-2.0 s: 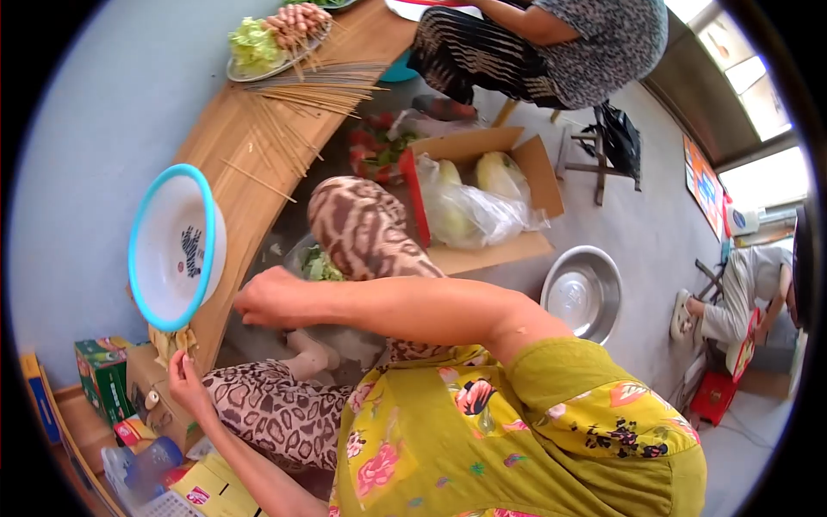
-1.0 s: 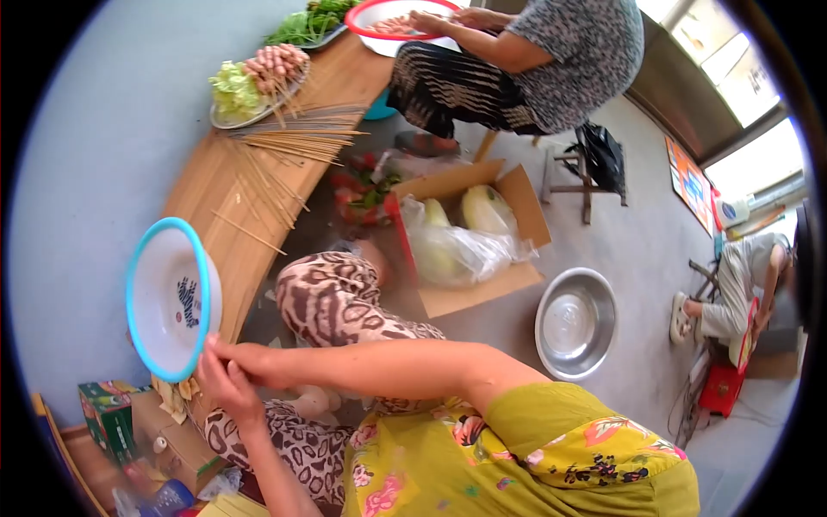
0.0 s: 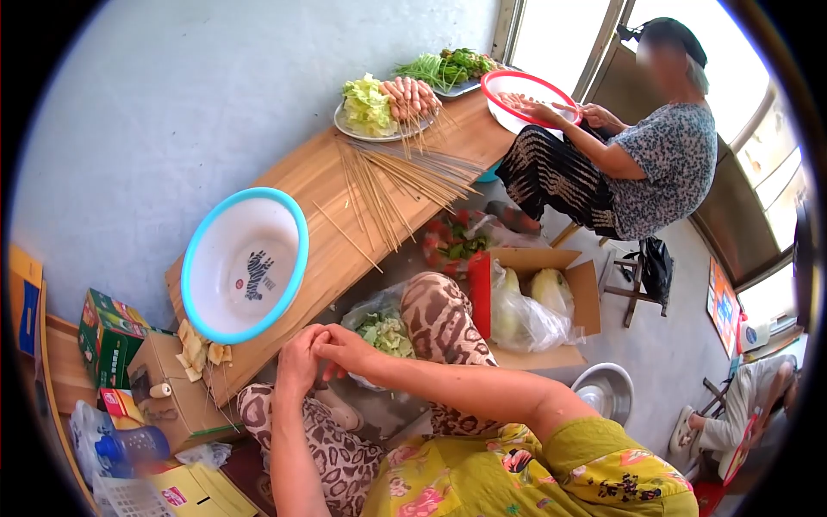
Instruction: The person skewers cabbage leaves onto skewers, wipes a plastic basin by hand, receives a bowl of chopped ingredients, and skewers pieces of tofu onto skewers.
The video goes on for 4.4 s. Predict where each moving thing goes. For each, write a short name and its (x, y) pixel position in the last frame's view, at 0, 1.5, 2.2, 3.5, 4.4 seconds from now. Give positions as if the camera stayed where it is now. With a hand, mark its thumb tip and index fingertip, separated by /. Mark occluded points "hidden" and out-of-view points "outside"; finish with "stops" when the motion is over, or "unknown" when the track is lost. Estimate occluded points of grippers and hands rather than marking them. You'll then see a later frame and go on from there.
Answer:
left hand: (324, 334)/(326, 334) (210, 389)/(201, 385) (211, 362)/(214, 376) (208, 376)/(216, 390) (237, 377)/(234, 379)
right hand: (315, 346)/(314, 341) (327, 324)/(322, 330) (329, 325)/(323, 337) (328, 334)/(325, 349) (329, 333)/(326, 350)

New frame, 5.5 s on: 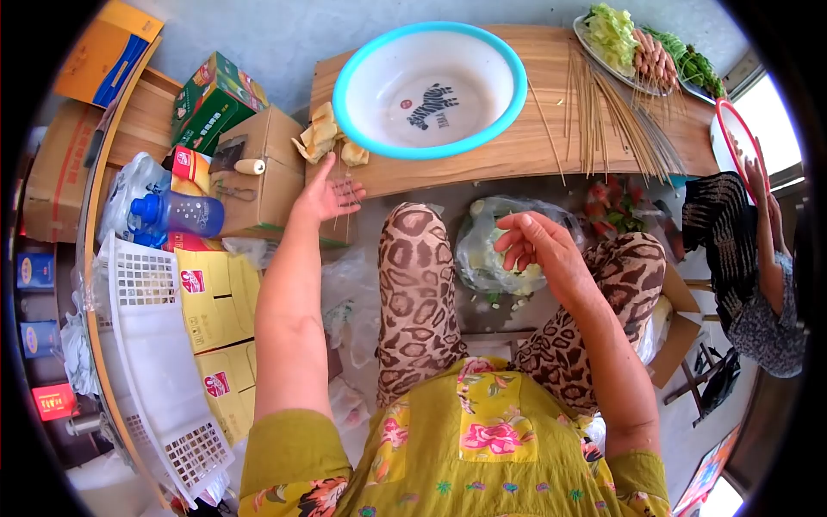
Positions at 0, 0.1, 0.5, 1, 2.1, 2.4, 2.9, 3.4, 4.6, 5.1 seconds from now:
bunch of tofu skewers: (328, 137) (328, 138) (327, 136) (323, 167) (520, 154) (555, 156) (600, 188) (688, 278) (699, 426) outside
left hand: (334, 153)/(353, 181) (337, 154)/(352, 177) (342, 163)/(350, 170) (343, 203)/(349, 209) (520, 266)/(531, 257) (529, 258)/(534, 247) (566, 287)/(565, 281) (612, 330)/(612, 310) (642, 437)/(653, 410) (663, 337)/(667, 324)
right hand: (527, 216)/(504, 229) (523, 215)/(500, 228) (511, 215)/(491, 229) (512, 223)/(493, 235) (529, 256)/(513, 257) (555, 256)/(542, 255) (596, 257)/(589, 250) (635, 322)/(628, 306) (673, 412)/(671, 402) (640, 492)/(641, 489)

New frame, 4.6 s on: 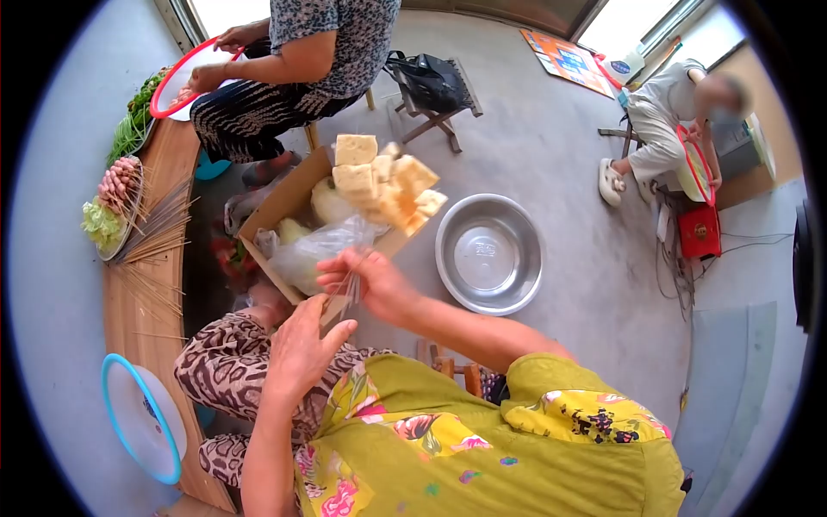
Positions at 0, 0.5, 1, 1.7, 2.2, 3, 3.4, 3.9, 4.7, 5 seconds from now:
bunch of tofu skewers: (385, 185) (584, 179) (696, 185) (681, 199) hidden hidden hidden hidden hidden hidden
clear plastic bag of cabbage scraps: (276, 416) (276, 416) (276, 416) (276, 416) (276, 416) (276, 416) (276, 416) (238, 371) (245, 370) (238, 383)
left hand: (348, 325)/(325, 303) (206, 356)/(204, 339) (160, 376)/(161, 366) (174, 398)/(175, 389) (178, 414)/(177, 403) (170, 455)/(167, 446) (243, 398)/(234, 391) (252, 401)/(240, 399) (257, 396)/(251, 402) (264, 392)/(263, 391)
right hand: (346, 253)/(331, 261) (546, 194)/(542, 195) (652, 164)/(648, 164) (648, 154)/(637, 141) (668, 111)/(643, 100) (287, 129)/(281, 124) (167, 350)/(172, 349) (234, 324)/(234, 311) (234, 342)/(239, 343) (209, 360)/(212, 362)

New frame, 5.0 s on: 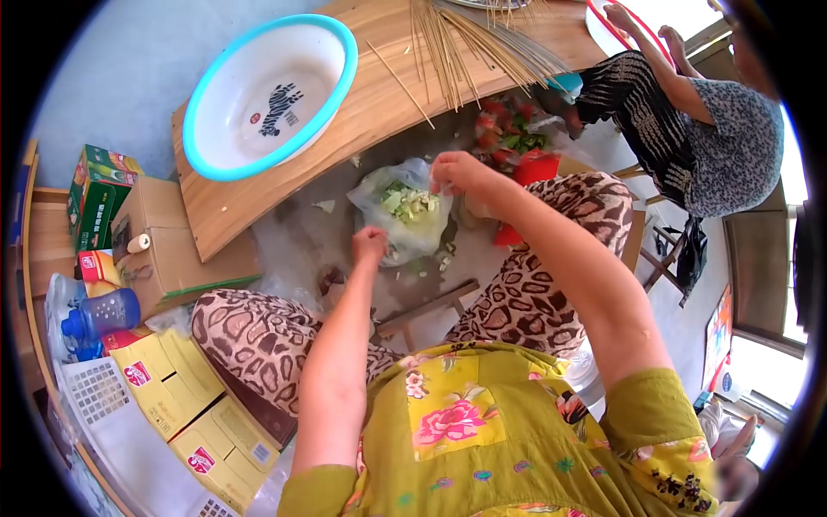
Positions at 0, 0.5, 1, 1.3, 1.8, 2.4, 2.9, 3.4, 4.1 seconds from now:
clear plastic bag of cabbage scraps: (404, 211) (405, 209) (406, 166) (413, 167) (411, 162) (417, 177) (430, 185) (431, 157) (433, 151)
pale cabbage scrap: (324, 206) (324, 206) (336, 210) (342, 212) (347, 200) (358, 176) hidden hidden hidden
left hand: (388, 236)/(383, 232) (333, 235)/(335, 232) (333, 218)/(321, 201) (339, 218)/(336, 207) (346, 195)/(343, 191) (360, 183)/(355, 179) (427, 245)/(422, 239) (412, 282)/(417, 273) (445, 269)/(451, 262)
right hand: (433, 172)/(430, 176) (451, 179)/(444, 173) (454, 192)/(450, 187) (467, 199)/(469, 189) (468, 190)/(466, 183) (437, 172)/(433, 171) (429, 143)/(430, 151) (413, 95)/(413, 101) (409, 100)/(411, 118)

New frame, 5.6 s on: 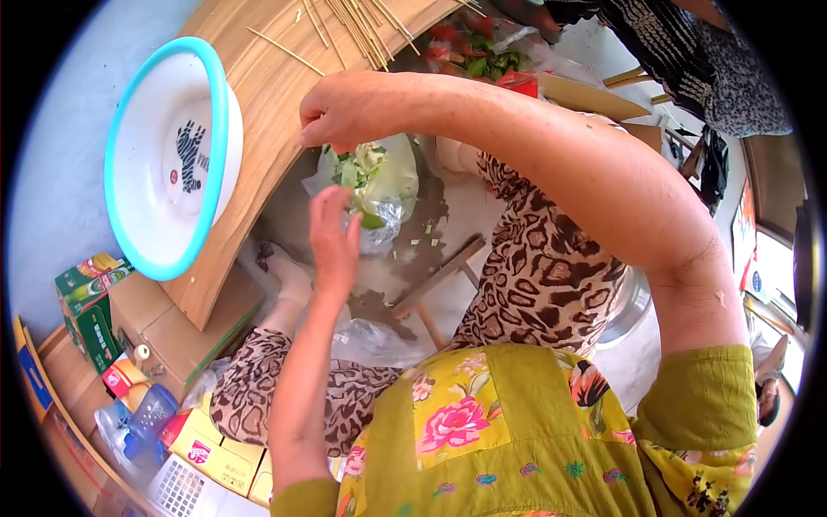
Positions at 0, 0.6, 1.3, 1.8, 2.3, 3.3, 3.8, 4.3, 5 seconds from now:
clear plastic bag of cabbage scraps: (370, 187) (353, 182) hidden hidden (362, 187) (355, 190) (362, 218) (362, 216) (363, 210)
left hand: (352, 214)/(351, 195) (411, 258)/(403, 245) (427, 230)/(430, 220) (429, 236)/(432, 231) (389, 254)/(392, 247) (282, 249)/(276, 242) (287, 268)/(285, 264) (269, 257)/(274, 253) (269, 265)/(265, 255)
right hand: (304, 144)/(324, 142) (311, 143)/(332, 142) (322, 150)/(342, 147) (318, 156)/(341, 150) (322, 148)/(333, 138) (336, 120)/(353, 121) (424, 168)/(411, 152) (362, 143)/(348, 151) (387, 118)/(384, 122)

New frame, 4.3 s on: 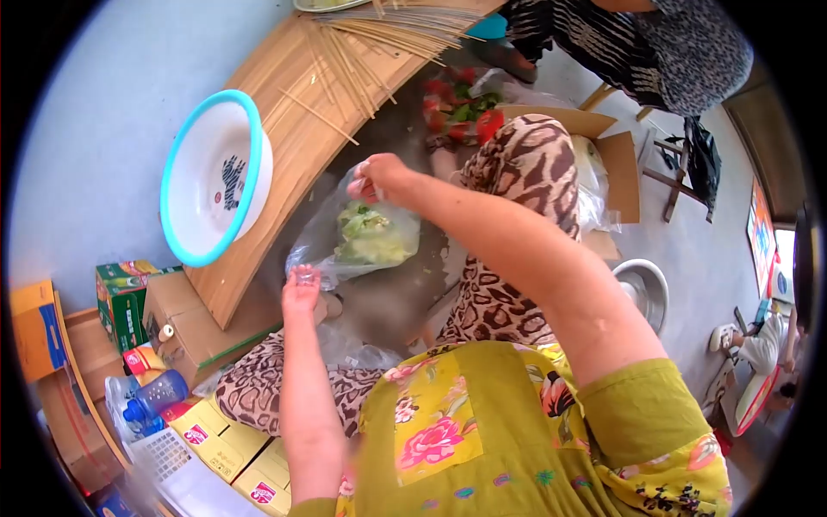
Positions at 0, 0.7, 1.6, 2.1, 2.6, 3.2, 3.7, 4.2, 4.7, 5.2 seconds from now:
clear plastic bag of cabbage scraps: (366, 235) (368, 232) (365, 233) (344, 240) (353, 234) (361, 232) (352, 231) (342, 231) (360, 233) (367, 232)
left hand: (291, 271)/(295, 268) (290, 279)/(288, 272) (338, 268)/(334, 261) (329, 265)/(309, 261) (335, 255)/(317, 261) (294, 263)/(299, 270) (298, 258)/(306, 263) (295, 257)/(293, 258) (374, 277)/(375, 276) (364, 272)/(362, 282)
right hand: (360, 170)/(350, 176) (378, 151)/(376, 154) (416, 200)/(416, 197) (352, 228)/(353, 191) (377, 209)/(372, 183) (417, 168)/(418, 173) (368, 185)/(358, 168) (356, 171)/(358, 167) (398, 245)/(405, 250) (414, 232)/(426, 238)

